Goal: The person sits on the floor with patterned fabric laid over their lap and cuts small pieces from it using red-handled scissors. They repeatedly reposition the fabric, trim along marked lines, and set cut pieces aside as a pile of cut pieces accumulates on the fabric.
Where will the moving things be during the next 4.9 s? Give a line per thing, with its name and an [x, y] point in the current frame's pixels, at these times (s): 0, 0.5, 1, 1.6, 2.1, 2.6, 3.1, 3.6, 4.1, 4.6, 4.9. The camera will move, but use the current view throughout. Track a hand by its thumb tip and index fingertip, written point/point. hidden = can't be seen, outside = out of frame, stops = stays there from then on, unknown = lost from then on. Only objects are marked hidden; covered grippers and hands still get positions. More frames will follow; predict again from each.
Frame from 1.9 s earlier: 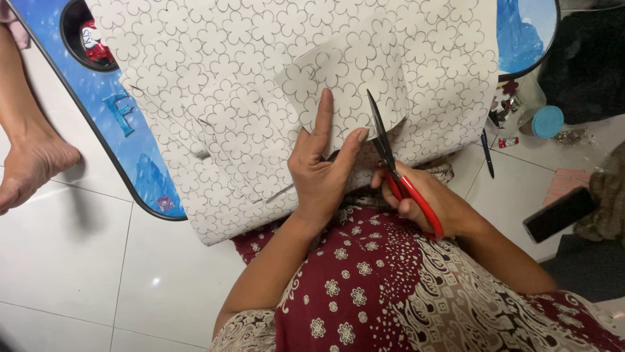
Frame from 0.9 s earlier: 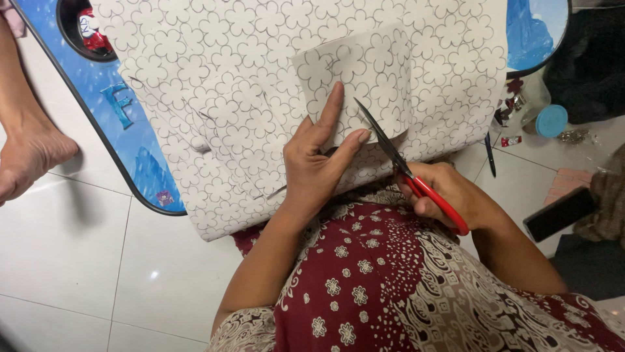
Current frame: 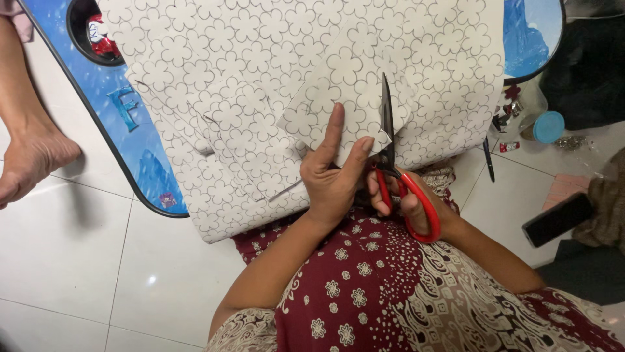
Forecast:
red-handled scissors: [389, 159] [397, 157] [390, 156] [392, 156] [389, 154] [392, 150] [396, 147] [393, 148] [393, 139] [373, 151] [428, 127]
squarish flower-patterned fabric piece: [342, 103] [343, 101] [346, 102] [346, 108] [346, 109] [352, 126] [348, 126] [351, 126] [357, 128] [270, 84] [326, 24]
left hand: [367, 143]/[340, 104] [362, 141]/[345, 100] [354, 126]/[331, 83] [360, 133]/[340, 92] [353, 130]/[329, 87] [364, 143]/[352, 101] [362, 141]/[351, 101] [365, 141]/[353, 101] [369, 142]/[355, 100] [304, 101]/[233, 67] [338, 41]/outside
right hand: [419, 204]/[374, 193] [425, 202]/[406, 195] [416, 202]/[384, 190] [417, 198]/[387, 190] [410, 195]/[385, 190] [423, 190]/[374, 170] [423, 189]/[400, 182] [420, 185]/[383, 174] [413, 178]/[367, 174] [391, 185]/[386, 186] [445, 163]/[416, 163]

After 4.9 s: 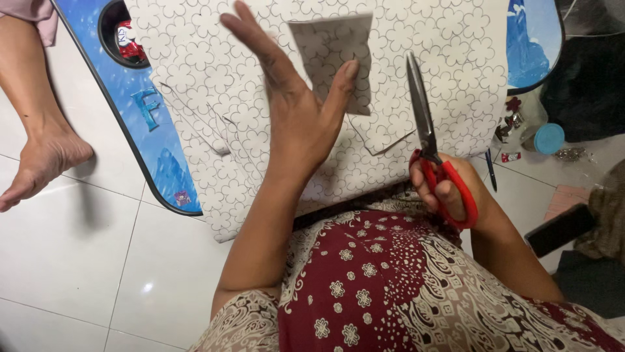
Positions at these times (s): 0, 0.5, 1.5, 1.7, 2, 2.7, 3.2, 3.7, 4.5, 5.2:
red-handled scissors: [430, 152] [401, 150] [394, 173] [399, 165] [406, 152] [389, 160] [390, 159] [394, 159] [393, 152] [398, 153]
squarish flower-patterned fabric piece: [334, 61] [387, 11] stops
oblong flower-patterned fabric piece: [383, 119] [383, 119] [336, 68] [354, 83] [357, 93] [358, 100] [361, 96] [362, 95] [370, 111] [371, 115]
left hand: [345, 73]/[251, 31] [372, 116]/[337, 70] [319, 105]/[311, 74] [348, 114]/[337, 86] [349, 122]/[336, 87] [355, 124]/[327, 73] [361, 128]/[331, 73] [359, 129]/[330, 71] [369, 135]/[356, 92] [376, 145]/[364, 100]
right hand: [446, 188]/[418, 185] [416, 165]/[404, 191] [417, 208]/[383, 198] [423, 201]/[381, 187] [425, 193]/[383, 172] [405, 203]/[376, 178] [406, 198]/[384, 187] [412, 204]/[399, 194] [409, 195]/[382, 179] [420, 194]/[388, 183]

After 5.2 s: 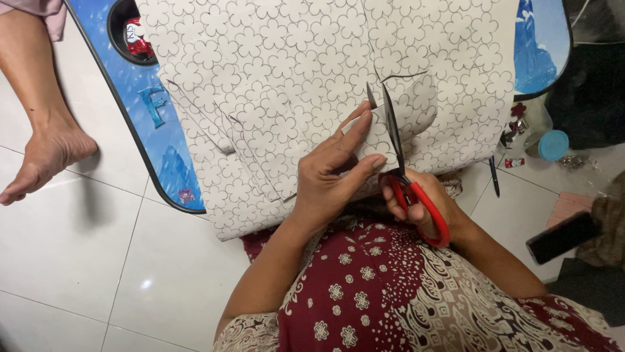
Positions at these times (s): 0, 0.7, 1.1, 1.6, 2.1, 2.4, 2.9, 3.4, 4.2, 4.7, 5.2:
red-handled scissors: [401, 168] [395, 165] [408, 167] [408, 170] [407, 168] [395, 181] [384, 170] [387, 171] [385, 169] [396, 166] [395, 165]
oblong flower-patterned fabric piece: [379, 132] [322, 112] [390, 99] stops
small flower-patterned fabric piece: hidden [358, 114] [353, 112] [346, 110] [355, 104] [325, 83] [350, 109] [355, 111] [352, 113] [371, 139] [366, 136]
left hand: [381, 160]/[371, 116] [338, 126]/[300, 73] [354, 131]/[324, 88] [348, 130]/[317, 92] [348, 126]/[331, 94] [320, 110]/[307, 79] [360, 142]/[333, 87] [363, 145]/[336, 87] [350, 128]/[339, 94] [378, 159]/[374, 124] [371, 156]/[366, 120]
right hand: [423, 211]/[390, 197] [409, 201]/[397, 202] [413, 196]/[409, 200] [409, 192]/[405, 204] [404, 191]/[404, 200] [408, 217]/[387, 202] [396, 221]/[377, 190] [406, 215]/[385, 199] [393, 208]/[395, 201] [410, 208]/[374, 173] [408, 205]/[390, 197]

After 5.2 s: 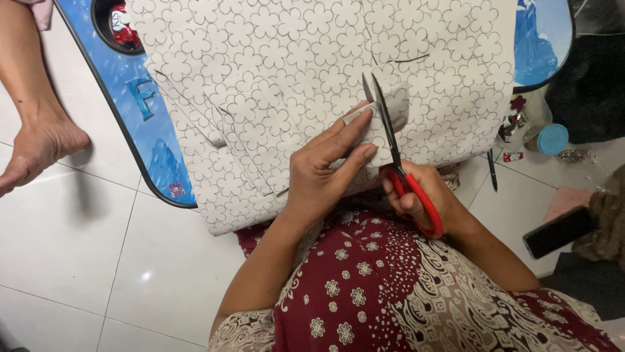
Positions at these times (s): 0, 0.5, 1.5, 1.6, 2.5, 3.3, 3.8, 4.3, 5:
red-handled scissors: [396, 158] [412, 154] [352, 185] [351, 186] [396, 151] [384, 173] [391, 144] [392, 149] [396, 150]
small flower-patterned fabric piece: [367, 129] [354, 109] [360, 107] [360, 107] [360, 107] hidden hidden hidden hidden
rectangular flower-patterned fabric piece: hidden hidden [266, 123] [272, 110] [260, 114] [305, 63] [337, 92] [347, 98] [341, 100]
left hand: [372, 149]/[367, 112] [371, 122]/[356, 74] [283, 128]/[248, 95] [287, 126]/[262, 105] [272, 131]/[257, 101] [324, 102]/[295, 65] [363, 130]/[342, 90] [368, 129]/[354, 96] [367, 129]/[354, 96]
right hand: [409, 199]/[390, 190] [424, 192]/[398, 189] [362, 221]/[379, 215] [362, 221]/[379, 214] [429, 167]/[394, 195] [410, 212]/[366, 192] [406, 193]/[365, 161] [407, 202]/[375, 164] [410, 200]/[398, 184]

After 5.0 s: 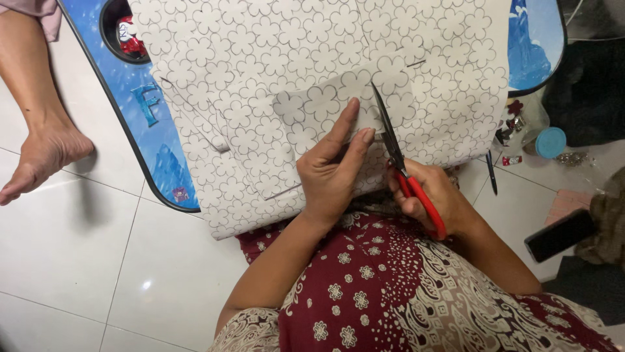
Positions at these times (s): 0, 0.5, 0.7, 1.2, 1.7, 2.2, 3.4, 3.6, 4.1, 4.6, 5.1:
red-handled scissors: [396, 156] [394, 155] [395, 154] [397, 156] [396, 156] [406, 156] [395, 151] [388, 170] stops
rectangular flower-patterned fabric piece: [342, 108] [343, 113] [347, 116] [347, 113] [346, 120] [355, 135] [339, 126] [302, 100] [342, 107] [347, 108] [347, 110]
left hand: [367, 136]/[354, 104] [370, 142]/[366, 115] [376, 146]/[372, 116] [370, 144]/[359, 112] [351, 139]/[336, 110] [368, 156]/[354, 126] [347, 150]/[335, 120] [317, 128]/[282, 105] [355, 139]/[325, 105] stops
right hand: [411, 206]/[399, 190] [413, 202]/[377, 180] [416, 201]/[373, 176] [415, 204]/[390, 190] [416, 204]/[385, 188] [433, 202]/[384, 178] [415, 186]/[386, 188] [409, 205]/[379, 201] [401, 216]/[363, 186] [406, 214]/[377, 197] [405, 218]/[391, 203]

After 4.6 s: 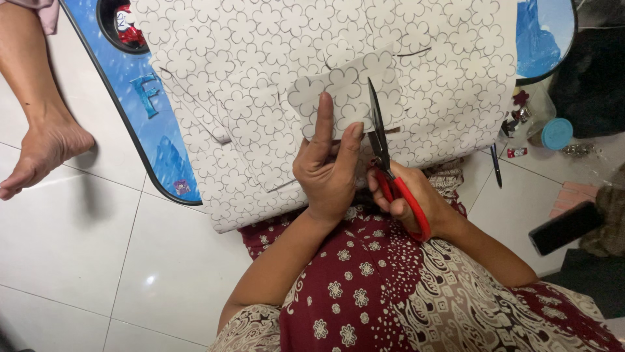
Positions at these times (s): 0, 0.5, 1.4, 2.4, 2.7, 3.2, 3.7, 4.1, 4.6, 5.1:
red-handled scissors: [383, 156] [384, 160] [389, 162] [396, 156] [393, 162] [390, 161] [391, 158] [396, 161] [400, 153] [384, 155]
rectangular flower-patterned fabric piece: [345, 96] [346, 99] [358, 115] [365, 114] [350, 120] [359, 139] [356, 137] [365, 141] [371, 141] [311, 97]
left hand: [358, 130]/[328, 96] [353, 130]/[325, 96] [349, 135]/[337, 105] [357, 141]/[332, 109] [345, 136]/[323, 102] [365, 147]/[349, 114] [359, 144]/[343, 110] [365, 150]/[356, 122] [371, 155]/[357, 124] [315, 127]/[285, 86]
right hand: [405, 207]/[376, 189] [405, 211]/[391, 195] [418, 210]/[370, 184] [420, 210]/[390, 190] [413, 214]/[401, 197] [417, 213]/[374, 180] [420, 209]/[389, 192] [420, 205]/[370, 182] [422, 205]/[378, 191] [403, 195]/[378, 189]

